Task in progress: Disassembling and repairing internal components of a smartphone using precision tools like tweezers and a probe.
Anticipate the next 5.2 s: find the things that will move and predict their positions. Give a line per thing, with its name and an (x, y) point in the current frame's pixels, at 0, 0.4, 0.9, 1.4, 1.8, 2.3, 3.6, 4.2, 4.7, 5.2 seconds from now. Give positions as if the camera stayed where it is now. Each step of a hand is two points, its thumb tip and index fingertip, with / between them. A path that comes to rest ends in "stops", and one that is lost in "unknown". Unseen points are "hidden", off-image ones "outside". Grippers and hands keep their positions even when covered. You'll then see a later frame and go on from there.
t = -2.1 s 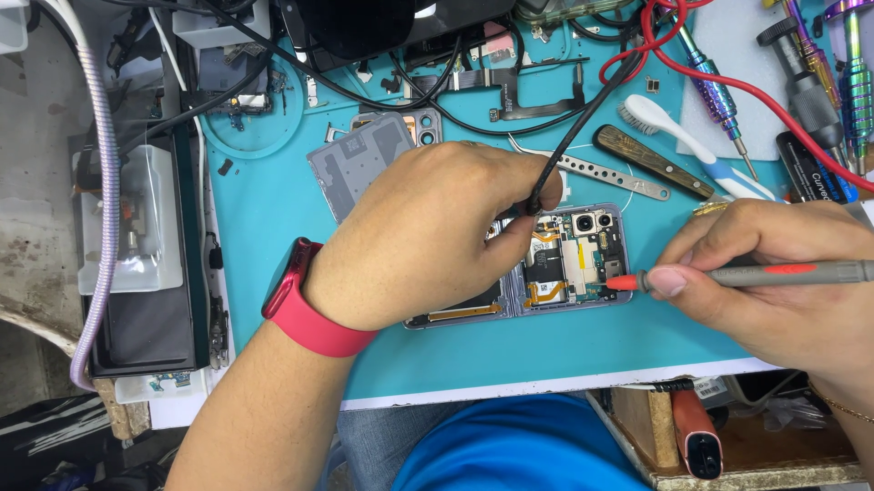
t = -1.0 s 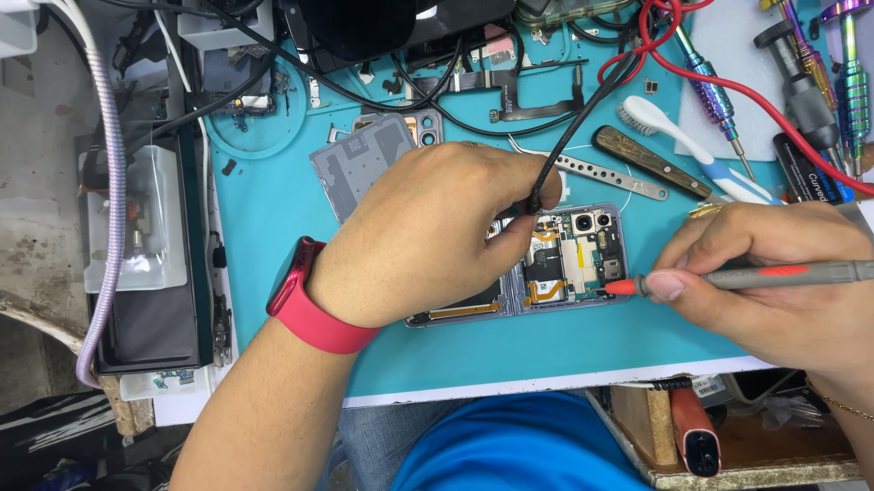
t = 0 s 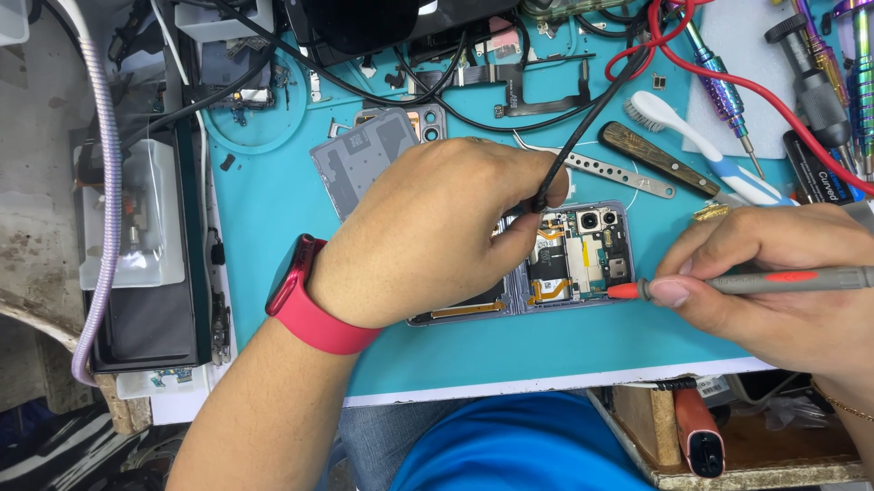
gray and red multimeter probe: (761, 282) (760, 283) (761, 283) (751, 294) (774, 264) (757, 286) (749, 292) (749, 292) (764, 276) (750, 245)
right hand: (654, 285)/(700, 286) (653, 284)/(696, 285) (656, 285)/(696, 284) (680, 290)/(667, 285) (720, 258)/(669, 243) (657, 295)/(653, 277) (649, 300)/(645, 289) (649, 297)/(644, 287) (670, 278)/(658, 266) (683, 242)/(669, 211)

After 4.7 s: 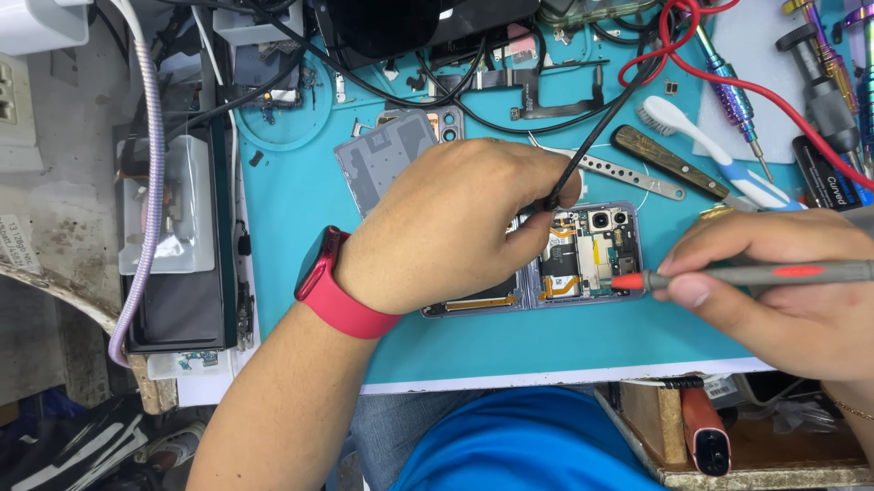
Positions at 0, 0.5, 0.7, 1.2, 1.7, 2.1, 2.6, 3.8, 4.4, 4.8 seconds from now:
gray and red multimeter probe: (769, 274) (756, 245) (753, 249) (743, 252) (750, 248) (744, 248) (814, 225) (795, 229) (789, 239) (789, 239)
black multimeter probe: (548, 203) (550, 203) (551, 202) (554, 202) (556, 205) (552, 203) (554, 204) (554, 201) (613, 227) (623, 240)
left hand: (533, 212)/(548, 213) (537, 211)/(552, 211) (538, 211)/(552, 211) (540, 213)/(551, 210) (538, 213)/(542, 216) (545, 210)/(551, 210) (540, 212)/(551, 213) (543, 214)/(558, 209) (601, 231)/(629, 218) (612, 241)/(616, 236)
right hand: (677, 276)/(666, 264) (690, 241)/(677, 211) (681, 246)/(665, 218) (676, 251)/(665, 222) (683, 245)/(669, 219) (679, 246)/(665, 217) (740, 211)/(725, 215) (716, 222)/(707, 224) (693, 235)/(704, 228) (692, 233)/(700, 226)

